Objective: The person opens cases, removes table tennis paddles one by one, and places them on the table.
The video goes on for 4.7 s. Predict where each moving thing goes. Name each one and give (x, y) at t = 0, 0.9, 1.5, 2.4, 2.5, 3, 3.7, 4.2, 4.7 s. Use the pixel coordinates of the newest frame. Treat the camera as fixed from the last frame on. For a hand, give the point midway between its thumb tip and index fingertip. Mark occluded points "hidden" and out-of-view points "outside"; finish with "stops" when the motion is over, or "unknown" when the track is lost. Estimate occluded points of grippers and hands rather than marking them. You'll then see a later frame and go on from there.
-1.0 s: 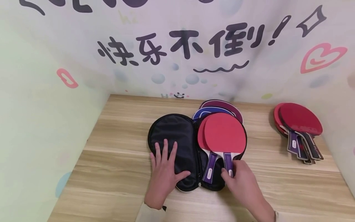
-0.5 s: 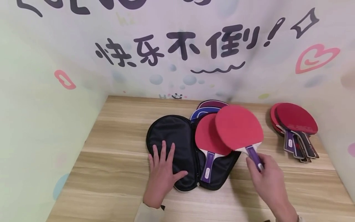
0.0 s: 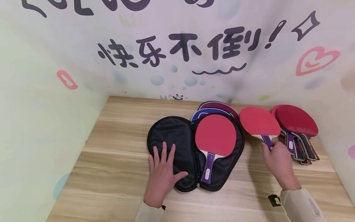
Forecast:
red paddle with purple handle: (261, 125) (255, 127) (253, 129) (253, 129) (253, 129) (253, 129) (253, 129) (253, 129) hidden
red paddle with purple handle: (215, 142) (215, 142) (215, 142) (220, 136) (222, 135) (255, 111) (257, 122) stops
right hand: (264, 146) (258, 150) (221, 159) (227, 164) (234, 159) (262, 135) (263, 142) (263, 143) (244, 126)

